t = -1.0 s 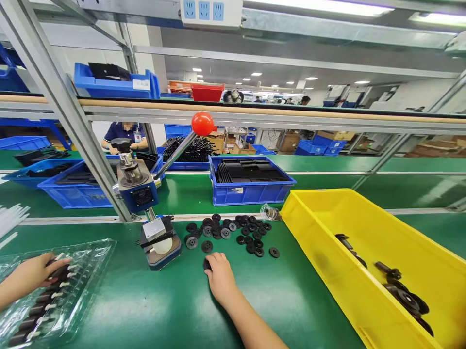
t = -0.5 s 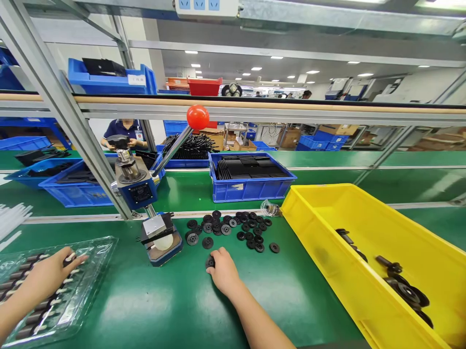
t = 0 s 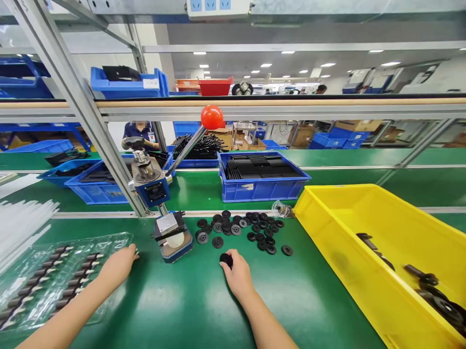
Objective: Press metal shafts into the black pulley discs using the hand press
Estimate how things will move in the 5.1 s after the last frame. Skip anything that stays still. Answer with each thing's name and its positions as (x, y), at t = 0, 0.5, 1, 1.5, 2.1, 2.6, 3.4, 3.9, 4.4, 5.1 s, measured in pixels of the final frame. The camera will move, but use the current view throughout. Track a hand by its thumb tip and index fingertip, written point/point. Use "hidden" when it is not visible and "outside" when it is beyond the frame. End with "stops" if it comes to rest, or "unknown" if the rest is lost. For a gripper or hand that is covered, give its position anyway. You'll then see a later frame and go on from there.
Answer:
metal shaft with dark rotor: (135, 252) (131, 249) (140, 262) (135, 266) (196, 279) (188, 283) (187, 276) (187, 276) (188, 277) (190, 284)
metal shaft with dark rotor: hidden (137, 253) (127, 253) stops
large black pulley disc: (226, 260) (228, 258) (227, 256) (226, 257) (202, 270) (193, 279) (189, 274) (189, 274) (190, 276) (192, 283)
small black pulley disc: hidden hidden hidden hidden hidden hidden (213, 263) (208, 262) (208, 267) (196, 283)
left hand: (136, 254)/(133, 256) (137, 250)/(135, 253) (148, 266)/(146, 259) (147, 268)/(143, 264) (202, 285)/(199, 281) (197, 283)/(196, 281) (195, 281)/(193, 278) (196, 282)/(193, 277) (197, 284)/(194, 280) (193, 294)/(195, 283)
right hand: (224, 263)/(226, 258) (227, 257)/(224, 254) (222, 255)/(224, 251) (222, 256)/(223, 251) (205, 275)/(201, 266) (200, 296)/(190, 276) (217, 270)/(218, 261) (202, 269)/(210, 254) (205, 273)/(209, 260) (191, 292)/(194, 273)

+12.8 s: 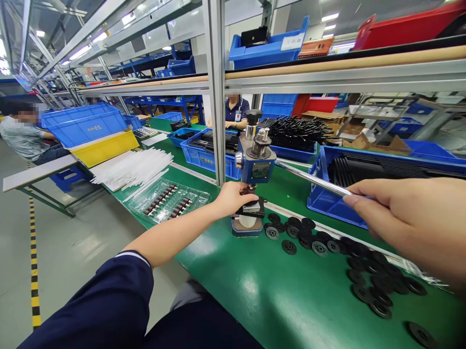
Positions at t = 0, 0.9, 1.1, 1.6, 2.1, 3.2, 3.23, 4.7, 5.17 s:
hand press lever with red knob: (324, 184) (311, 196) (315, 194) (308, 197) (304, 199) (296, 204) (296, 204) (376, 115) (376, 115)
metal shaft with dark rotor: (246, 191) (247, 194) (247, 193) (246, 193) (246, 194) (247, 195) (247, 195) (256, 251) (262, 262)
large black pulley disc: (248, 192) (249, 195) (249, 194) (248, 194) (249, 196) (249, 196) (249, 196) (255, 250) (260, 261)
small black pulley disc: hidden hidden hidden hidden hidden hidden hidden (257, 253) (263, 262)
left hand: (257, 197)/(254, 195) (258, 199)/(256, 196) (258, 199)/(255, 196) (257, 199)/(254, 197) (258, 199)/(253, 197) (258, 200)/(251, 198) (258, 200)/(251, 197) (252, 244)/(256, 251) (253, 251)/(260, 253)
right hand: (341, 197)/(349, 200) (339, 219)/(338, 225) (342, 213)/(349, 230) (335, 224)/(333, 231) (326, 228)/(324, 220) (310, 228)/(310, 235) (311, 228)/(311, 235) (292, 275)/(291, 259) (273, 273)/(269, 270)

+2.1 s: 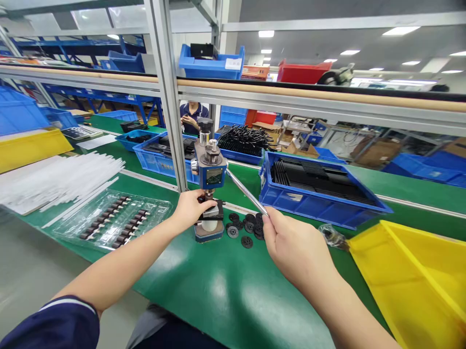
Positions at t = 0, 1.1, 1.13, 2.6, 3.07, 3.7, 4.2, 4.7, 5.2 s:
hand press lever with red knob: (251, 197) (246, 202) (246, 202) (286, 132) stops
metal shaft with dark rotor: (205, 198) (205, 198) (205, 198) (213, 253) (219, 262) (218, 268) (219, 267) (213, 270) (215, 281)
large black pulley disc: (207, 199) (207, 199) (207, 199) (212, 252) (217, 261) (217, 267) (219, 266) (216, 268) (219, 286)
small black pulley disc: hidden hidden hidden (214, 254) (220, 262) (219, 268) (220, 267) (218, 269) (222, 287)
left hand: (215, 202)/(211, 200) (215, 202)/(210, 200) (215, 202)/(210, 200) (209, 247)/(213, 253) (211, 253)/(218, 253) (210, 258)/(218, 258) (214, 257)/(218, 265) (216, 274)/(220, 272) (217, 277)/(216, 277)
right hand: (266, 220)/(265, 214) (256, 222)/(257, 227) (256, 222)/(257, 228) (242, 268)/(241, 253) (228, 271)/(225, 268) (229, 274)/(226, 280) (229, 278)/(226, 283) (237, 282)/(235, 279) (216, 289)/(218, 274)

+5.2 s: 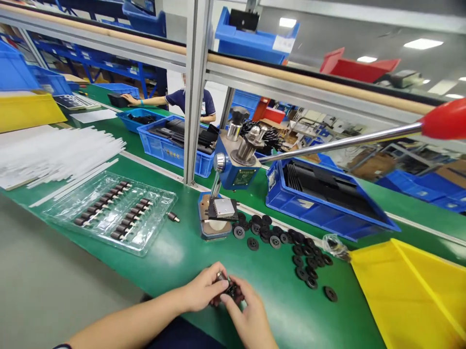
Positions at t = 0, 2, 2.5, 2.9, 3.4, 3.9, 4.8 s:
metal shaft with dark rotor: (173, 217) (173, 217) (173, 217) (176, 225) (179, 235) (221, 262) (226, 266)
large black pulley disc: (253, 243) (253, 243) (253, 243) (253, 243) (254, 242) (252, 258) (236, 261)
left hand: (230, 281)/(227, 280) (235, 276)/(227, 290) (215, 261)/(212, 265) (186, 221)/(179, 212) (188, 239)/(185, 231) (228, 268)/(228, 263) (231, 276)/(230, 268)

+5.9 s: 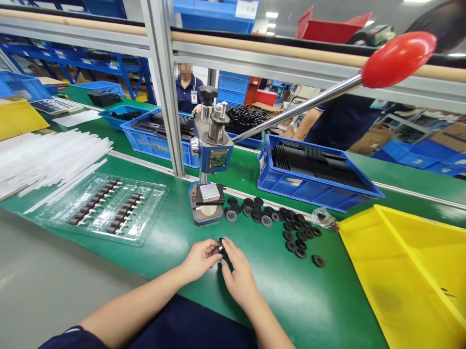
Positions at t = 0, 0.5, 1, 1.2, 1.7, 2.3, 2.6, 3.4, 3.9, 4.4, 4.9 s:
small black pulley disc: (301, 253) (301, 253) (301, 253) (301, 253) (301, 255) (289, 258) (242, 251) (236, 248) (233, 248) (235, 250) (219, 255)
small black pulley disc: (291, 246) (291, 246) (291, 246) (291, 246) (292, 249) (282, 247) (273, 243) stops
left hand: (223, 256)/(221, 250) (222, 259)/(218, 255) (224, 260)/(222, 254) (223, 259)/(222, 253) (223, 255)/(221, 251) (224, 255)/(220, 252) (222, 251)/(215, 247) (221, 252)/(215, 245) (221, 253)/(216, 246) (220, 255)/(217, 248) (214, 262)/(220, 251)
right hand: (225, 262)/(222, 241) (222, 272)/(219, 246) (222, 280)/(218, 246) (223, 279)/(222, 247) (291, 254)/(298, 248) (282, 256)/(289, 249) (238, 253)/(240, 245) (230, 252)/(240, 241) (229, 253)/(236, 243) (230, 253)/(236, 243) (217, 261)/(221, 246)

